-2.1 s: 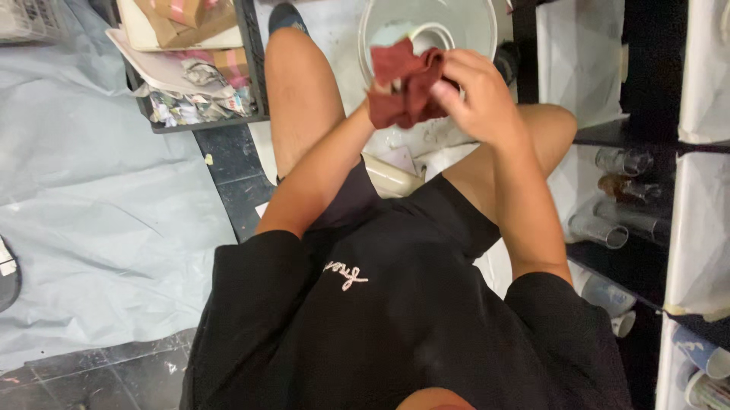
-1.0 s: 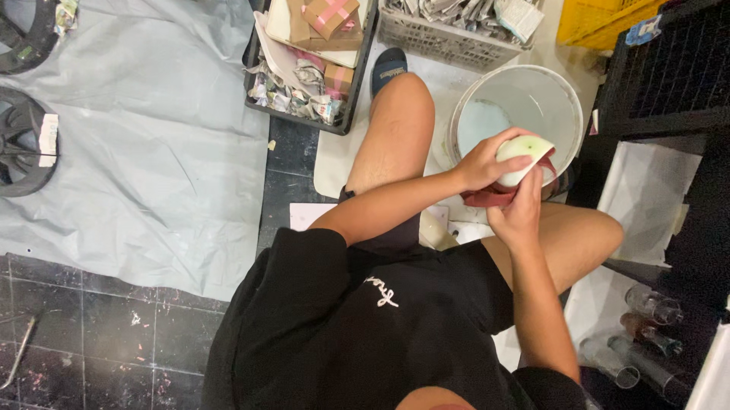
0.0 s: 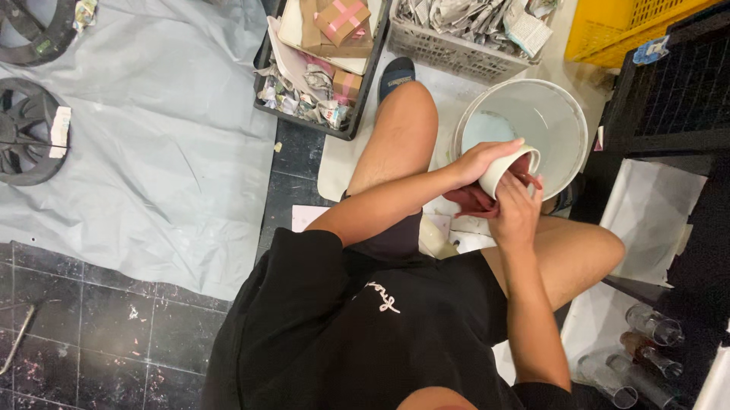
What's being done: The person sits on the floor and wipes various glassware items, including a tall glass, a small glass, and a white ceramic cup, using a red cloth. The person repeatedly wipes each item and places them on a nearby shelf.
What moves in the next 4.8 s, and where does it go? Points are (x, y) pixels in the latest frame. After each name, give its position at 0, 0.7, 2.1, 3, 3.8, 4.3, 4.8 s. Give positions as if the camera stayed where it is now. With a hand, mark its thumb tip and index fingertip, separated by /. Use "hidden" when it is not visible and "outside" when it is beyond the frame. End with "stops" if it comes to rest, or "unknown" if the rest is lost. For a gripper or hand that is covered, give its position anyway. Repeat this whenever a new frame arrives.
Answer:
red cloth: (485, 196) (486, 208) (480, 214) (485, 213) (481, 209) (481, 210) (472, 202)
left hand: (515, 142)/(526, 161) (513, 156)/(525, 156) (498, 181)/(522, 168) (507, 175)/(521, 174) (507, 167)/(519, 180) (494, 201)/(528, 149) (491, 161)/(501, 170)
right hand: (488, 195)/(494, 180) (485, 205)/(498, 187) (482, 211)/(494, 195) (488, 207)/(501, 193) (484, 205)/(502, 191) (483, 201)/(500, 187) (469, 203)/(489, 185)

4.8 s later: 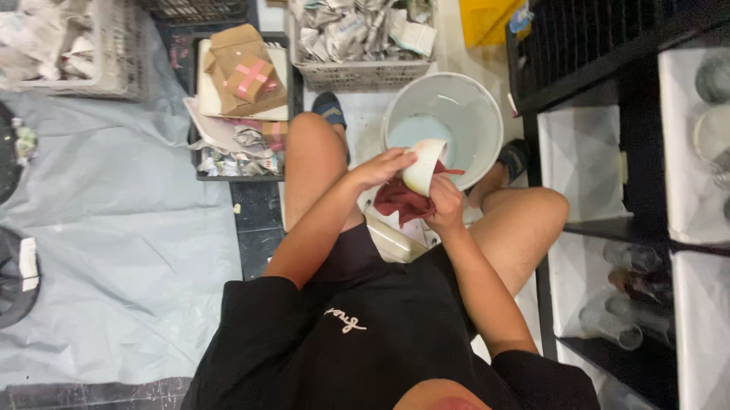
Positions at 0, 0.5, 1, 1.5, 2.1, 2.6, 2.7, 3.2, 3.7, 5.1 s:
white ceramic cup: (423, 165) (429, 156) (422, 144) (427, 146) (429, 131) (427, 132) (416, 139) (429, 144) (421, 115) (415, 137)
red cloth: (404, 199) (413, 197) (405, 189) (440, 188) (431, 163) (419, 154) (417, 145) (446, 128) (431, 155) hidden
left hand: (411, 157)/(429, 162) (421, 184)/(434, 130) (419, 170)/(430, 121) (395, 135)/(419, 130) (426, 147)/(423, 136) (422, 134)/(429, 140) (423, 133)/(429, 138) (413, 137)/(408, 154) (419, 123)/(413, 120) (396, 113)/(401, 126)
right hand: (403, 201)/(413, 180) (404, 206)/(420, 174) (406, 189)/(418, 166) (443, 170)/(433, 157) (429, 168)/(422, 159) (398, 173)/(429, 142) (388, 172)/(420, 136) (453, 126)/(428, 111) (423, 158)/(411, 143) unknown

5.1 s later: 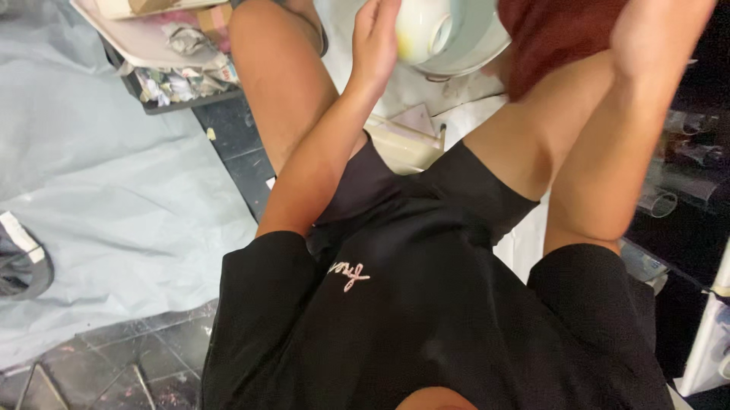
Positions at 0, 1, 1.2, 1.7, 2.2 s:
white ceramic cup: (423, 27) (427, 42) (434, 37) (436, 19) (430, 38)
red cloth: hidden (435, 52) (454, 42) (450, 23) (436, 31)
left hand: outside/(401, 14) (445, 73)/(447, 53) (455, 89)/(444, 78) (416, 39)/(428, 45) (419, 48)/(427, 20)

